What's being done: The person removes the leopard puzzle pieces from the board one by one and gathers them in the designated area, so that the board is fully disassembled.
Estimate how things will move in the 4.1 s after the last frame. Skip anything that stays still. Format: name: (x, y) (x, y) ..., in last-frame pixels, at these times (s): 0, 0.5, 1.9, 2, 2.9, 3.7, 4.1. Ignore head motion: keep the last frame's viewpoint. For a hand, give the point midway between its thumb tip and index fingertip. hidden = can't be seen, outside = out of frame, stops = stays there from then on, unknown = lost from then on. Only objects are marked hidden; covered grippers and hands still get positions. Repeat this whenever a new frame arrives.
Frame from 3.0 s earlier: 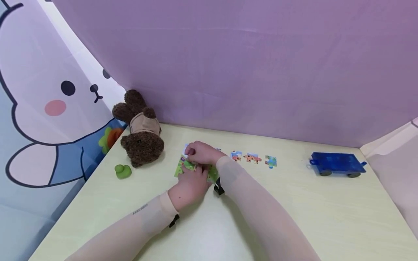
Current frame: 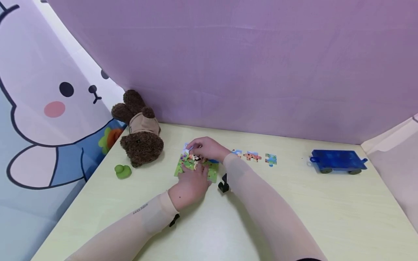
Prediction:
green and purple edge puzzle piece: (187, 154) (193, 150) (236, 168) (235, 168) (235, 169) (234, 170) (231, 170)
right hand: (187, 151) (197, 147) (232, 164) (232, 164) (231, 164) (231, 163) (224, 160)

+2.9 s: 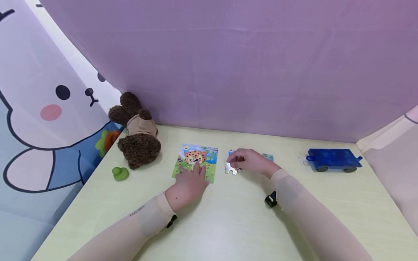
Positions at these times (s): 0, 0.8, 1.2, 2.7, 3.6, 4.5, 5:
right hand: (228, 164) (228, 163) (221, 160) (192, 155) stops

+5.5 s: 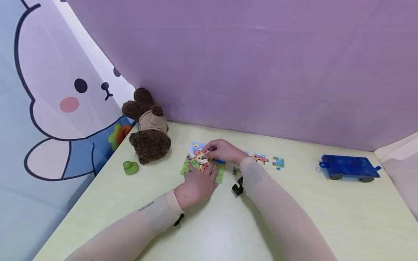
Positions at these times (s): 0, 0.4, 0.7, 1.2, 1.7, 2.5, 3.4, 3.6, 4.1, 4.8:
leopard face center puzzle piece: (203, 158) (203, 157) (205, 154) (221, 146) (245, 152) (256, 166) (258, 172) stops
right hand: (201, 155) (202, 153) (204, 149) (218, 141) (242, 148) (254, 161) (254, 167) stops

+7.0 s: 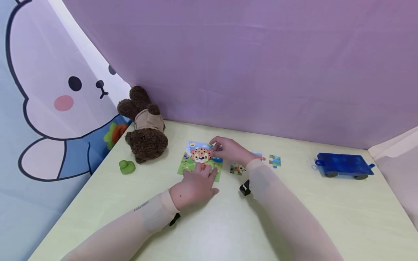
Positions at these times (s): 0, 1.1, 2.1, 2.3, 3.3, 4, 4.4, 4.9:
blue, green and orange edge puzzle piece: (216, 160) (216, 161) (215, 160) (215, 160) (216, 159) (216, 157) (221, 145) (241, 148)
right hand: (209, 149) (207, 161) (208, 159) (208, 158) (209, 157) (210, 156) (219, 144) (239, 147)

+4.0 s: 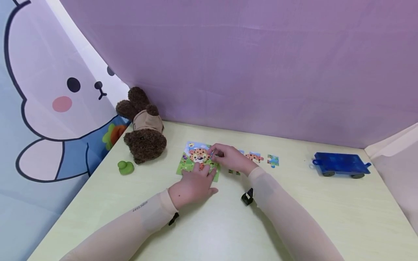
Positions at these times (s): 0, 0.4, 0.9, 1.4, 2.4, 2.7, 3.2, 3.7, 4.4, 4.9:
blue, green and orange edge puzzle piece: (214, 157) (219, 146) (239, 148) (256, 157) (272, 174) stops
right hand: (208, 156) (218, 144) (237, 147) (255, 154) (269, 172) (271, 173) (271, 173) (266, 163) (214, 149) (188, 152)

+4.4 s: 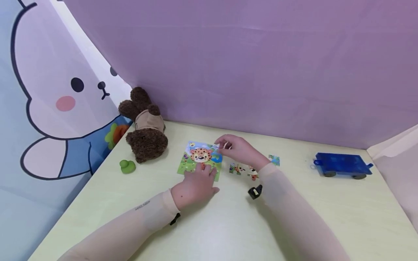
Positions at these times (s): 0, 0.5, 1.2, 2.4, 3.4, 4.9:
green corner puzzle piece: (185, 167) (185, 167) (185, 167) (186, 166) (188, 160) (235, 181)
right hand: (215, 148) (189, 151) (185, 160) (185, 158) (188, 153) (232, 176)

